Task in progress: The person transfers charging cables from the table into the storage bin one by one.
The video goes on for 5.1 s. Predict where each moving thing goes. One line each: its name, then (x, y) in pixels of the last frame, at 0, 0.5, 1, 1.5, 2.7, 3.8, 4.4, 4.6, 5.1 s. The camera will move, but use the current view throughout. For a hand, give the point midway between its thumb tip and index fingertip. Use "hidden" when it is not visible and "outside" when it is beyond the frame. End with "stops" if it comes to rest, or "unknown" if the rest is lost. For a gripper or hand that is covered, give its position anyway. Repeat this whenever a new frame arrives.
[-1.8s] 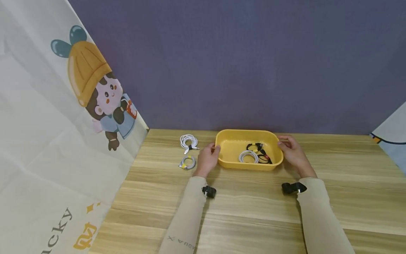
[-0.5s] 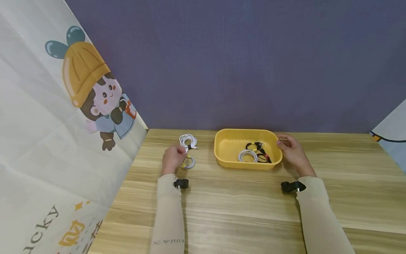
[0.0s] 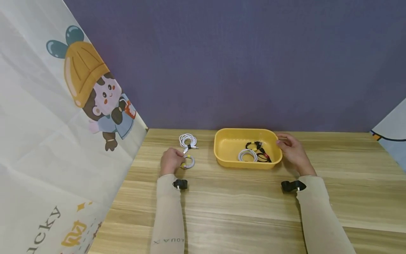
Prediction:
white coiled cable with yellow ties: (187, 162) (187, 162) (187, 162) (188, 161) (193, 154) (197, 147) (203, 144) (204, 144) (208, 143)
left hand: (185, 160) (184, 161) (184, 160) (185, 159) (189, 150) (194, 144) (198, 141) (200, 141) (204, 140)

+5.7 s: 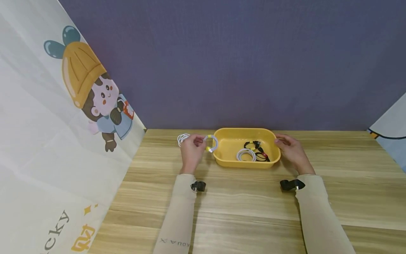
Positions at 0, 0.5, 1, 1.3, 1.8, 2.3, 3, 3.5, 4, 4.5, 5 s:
white coiled cable with yellow ties: (211, 143) (217, 145) (221, 146) (222, 146) (224, 147) (225, 148) (227, 149) (228, 151) stops
left hand: (207, 140) (213, 141) (217, 142) (219, 141) (220, 142) (222, 143) (224, 144) (227, 145) (229, 147) stops

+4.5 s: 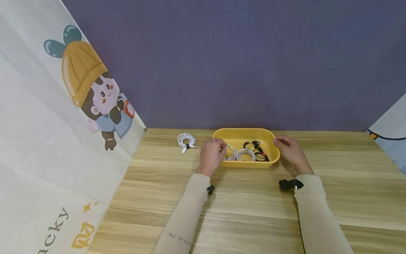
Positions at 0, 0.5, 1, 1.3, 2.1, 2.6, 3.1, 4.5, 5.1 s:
left hand: (228, 148) (229, 148) (228, 150) (229, 151) (228, 154) (226, 154) (230, 147) (194, 143) (191, 147)

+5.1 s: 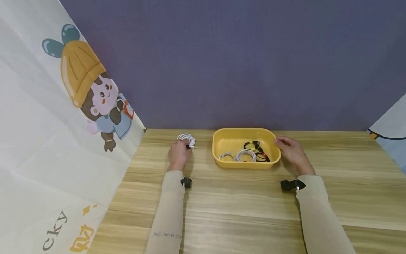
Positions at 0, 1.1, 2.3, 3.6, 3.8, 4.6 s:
white coiled cable with black strap: (186, 141) (188, 145) (189, 143) (190, 139) (190, 138) (192, 135)

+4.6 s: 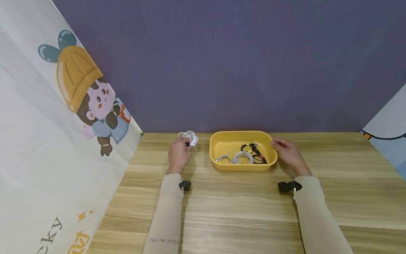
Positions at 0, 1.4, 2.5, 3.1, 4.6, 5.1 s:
white coiled cable with black strap: (189, 138) (194, 135) (197, 134) (199, 134) (205, 134) (209, 135)
left hand: (192, 145) (196, 142) (199, 141) (201, 141) (207, 142) (210, 143)

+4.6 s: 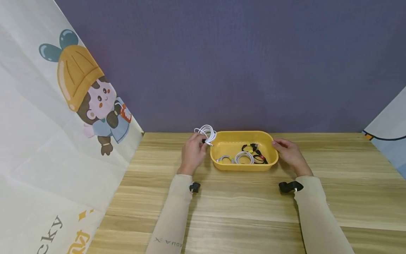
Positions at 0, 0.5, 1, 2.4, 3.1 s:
white coiled cable with black strap: (206, 134) (209, 135) (211, 136) (217, 138) (220, 138)
left hand: (208, 141) (210, 142) (212, 143) (218, 145) (220, 147)

